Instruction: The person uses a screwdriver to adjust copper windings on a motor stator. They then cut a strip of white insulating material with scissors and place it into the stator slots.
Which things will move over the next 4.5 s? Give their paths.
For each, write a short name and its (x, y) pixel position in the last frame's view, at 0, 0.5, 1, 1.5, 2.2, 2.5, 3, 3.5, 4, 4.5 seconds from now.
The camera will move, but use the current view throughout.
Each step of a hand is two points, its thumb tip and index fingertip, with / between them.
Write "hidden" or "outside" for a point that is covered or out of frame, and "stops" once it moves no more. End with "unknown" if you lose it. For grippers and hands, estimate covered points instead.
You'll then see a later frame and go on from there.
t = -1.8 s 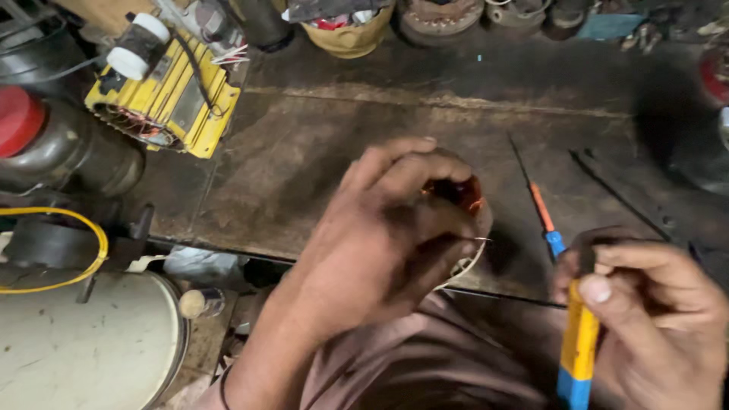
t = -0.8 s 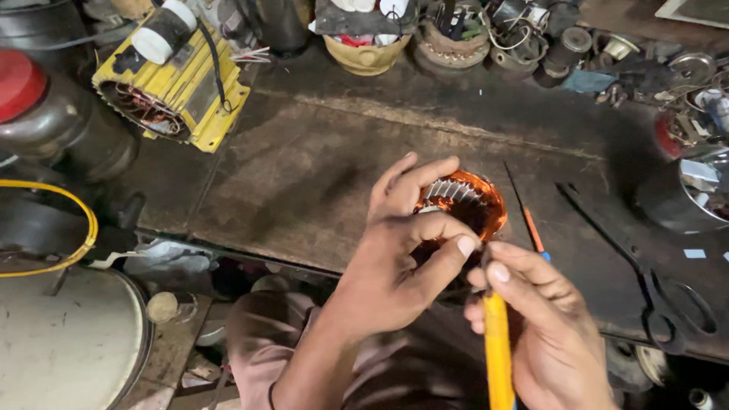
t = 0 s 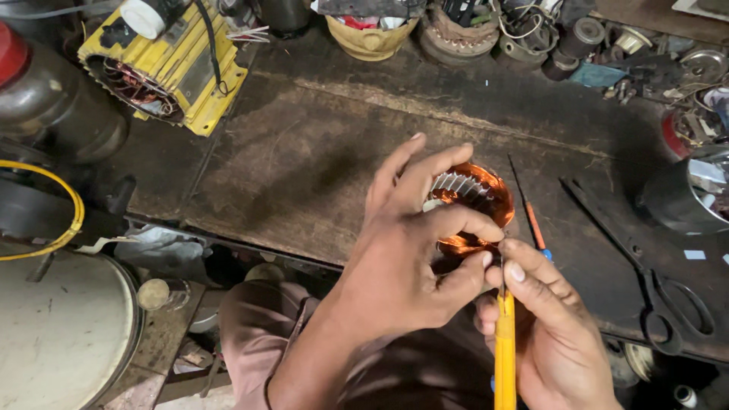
copper-wound motor stator: (468, 210) (464, 208) (458, 211) (453, 213) (455, 214) (458, 217) (454, 220) (462, 217) stops
yellow and blue utility knife: (505, 347) (509, 347) (536, 331) hidden hidden hidden hidden (547, 253) (547, 258) (540, 269)
left hand: (485, 271)/(482, 238) (487, 263)/(475, 241) (477, 258)/(476, 240) (472, 254)/(468, 245) (473, 251)/(464, 249) (470, 256)/(471, 247) (470, 256)/(469, 245) (473, 253)/(471, 241) stops
right hand: (521, 272)/(505, 248) (524, 278)/(508, 255) (534, 283)/(528, 249) (571, 302)/(554, 278) (601, 276)/(586, 258) (555, 239)/(530, 227) (517, 291)/(504, 265) (512, 272)/(510, 234) (515, 258)/(533, 223) (512, 258)/(539, 232)

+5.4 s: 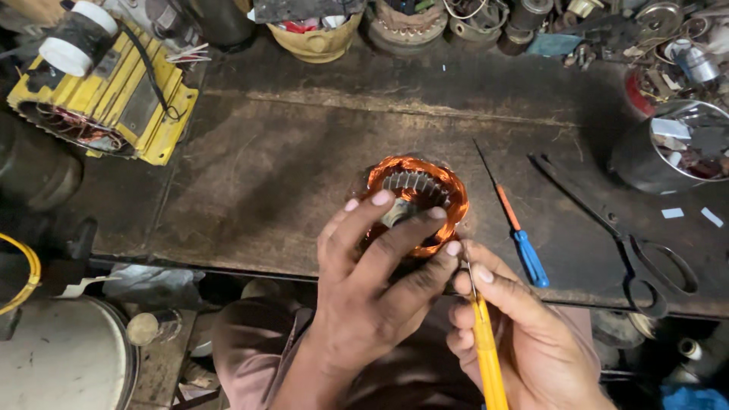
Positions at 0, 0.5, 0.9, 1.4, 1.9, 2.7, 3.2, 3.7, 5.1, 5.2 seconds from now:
copper-wound motor stator: (417, 207) (421, 201) (409, 211) (398, 224) (399, 229) (398, 217) (397, 222) (400, 220) (413, 218) (412, 217)
yellow and blue utility knife: (487, 355) (511, 348) (514, 243) (519, 99) (535, 114) (481, 308) (535, 306) (472, 251) (496, 230) (496, 230)
left hand: (445, 267)/(456, 253) (445, 267)/(456, 244) (435, 261)/(434, 242) (411, 262)/(408, 243) (414, 263)/(412, 247) (409, 255)/(409, 243) (404, 254)/(406, 244) (409, 254)/(408, 242) (436, 260)/(433, 242) (435, 261)/(436, 242)
right hand: (490, 276)/(461, 248) (524, 272)/(500, 243) (565, 241)/(561, 224) (478, 239)/(440, 233) (500, 243)/(483, 241) (465, 269)/(460, 236) (533, 274)/(524, 243) (448, 253)/(454, 222) (473, 263)/(480, 246) (467, 264)/(475, 261)

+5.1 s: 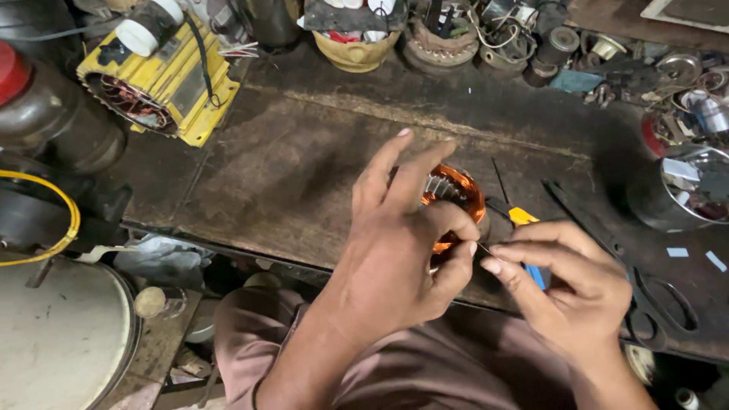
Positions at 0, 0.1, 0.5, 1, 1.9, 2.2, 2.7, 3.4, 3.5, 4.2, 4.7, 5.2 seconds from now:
yellow and blue utility knife: (531, 225) (531, 225) (531, 225) (531, 225) (612, 262) (567, 356) (540, 354) (603, 333) (598, 313) (551, 205) stops
left hand: (464, 250)/(464, 233) (463, 252)/(467, 232) (463, 257)/(463, 237) (466, 251)/(464, 233) (476, 253)/(473, 237) (479, 251)/(476, 241) (483, 254)/(478, 242) (479, 252)/(478, 238) stops
right hand: (494, 261)/(504, 246) (490, 260)/(500, 256) (496, 264)/(499, 257) (512, 244)/(507, 242) (585, 251)/(593, 214) (577, 342)/(546, 310) (533, 310)/(505, 284) (620, 283)/(597, 255) (633, 258)/(622, 243) (523, 255)/(514, 234) (496, 248)/(493, 250) (511, 255)/(513, 241)

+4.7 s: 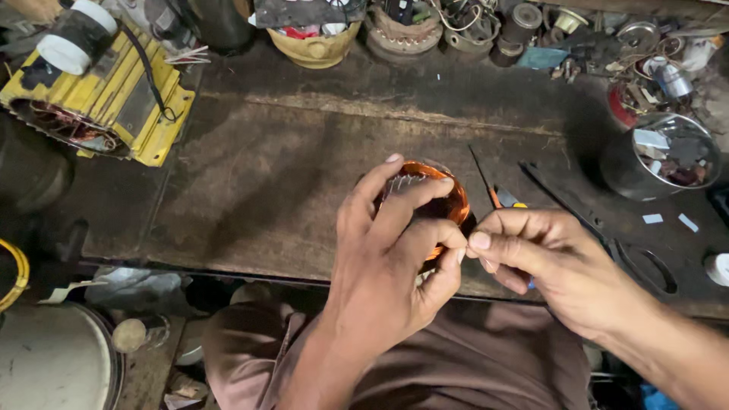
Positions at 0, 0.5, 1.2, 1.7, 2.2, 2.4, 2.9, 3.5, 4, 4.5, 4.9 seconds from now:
right hand: (475, 249)/(472, 251) (490, 255)/(491, 241) (483, 254)/(487, 237) (496, 251)/(491, 241) (497, 244)/(493, 227) (487, 249)/(499, 245) (494, 248)/(501, 231) (498, 249)/(498, 233) (484, 249)/(481, 246) (483, 258)/(485, 248) (492, 254)/(501, 238)

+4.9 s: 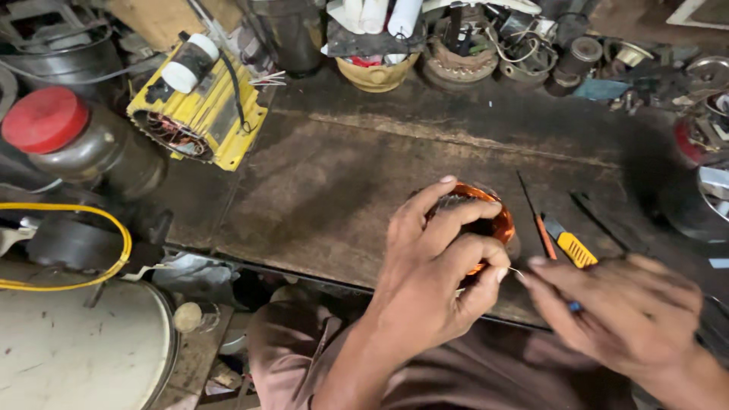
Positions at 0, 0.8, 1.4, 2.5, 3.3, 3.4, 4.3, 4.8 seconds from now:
right hand: (535, 276)/(545, 261) (528, 276)/(533, 264) (522, 284)/(529, 270) (542, 272)/(556, 258) (538, 276)/(547, 264) (534, 280)/(540, 267) (540, 280)/(529, 278) (526, 278)/(524, 281)

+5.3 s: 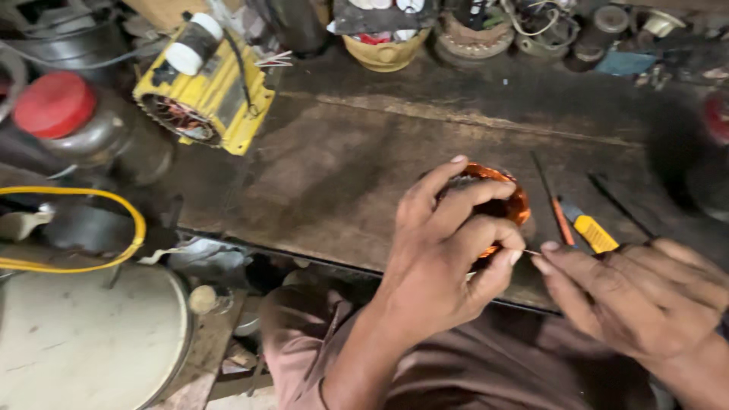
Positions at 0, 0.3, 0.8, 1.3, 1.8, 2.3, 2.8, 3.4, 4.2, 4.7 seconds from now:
copper-wound motor stator: (484, 210) (485, 205) (494, 208) (492, 210) (496, 208) (491, 206) (495, 206) (499, 214) (493, 215) (490, 218)
left hand: (514, 254)/(507, 245) (514, 250)/(508, 246) (520, 257)/(519, 243) (522, 257)/(521, 243) (523, 253)/(520, 242) (519, 253)/(519, 241) (519, 253)/(520, 242) (524, 277)/(524, 230) (520, 268)/(494, 235) (527, 260)/(504, 238)
right hand: (551, 261)/(560, 246) (557, 254)/(550, 252) (560, 255)/(563, 244) (556, 261)/(567, 250) (575, 258)/(567, 245) (548, 271)/(549, 259) (550, 255)/(561, 248) (554, 256)/(563, 231) (632, 198)/(644, 167) (573, 266)/(603, 258)

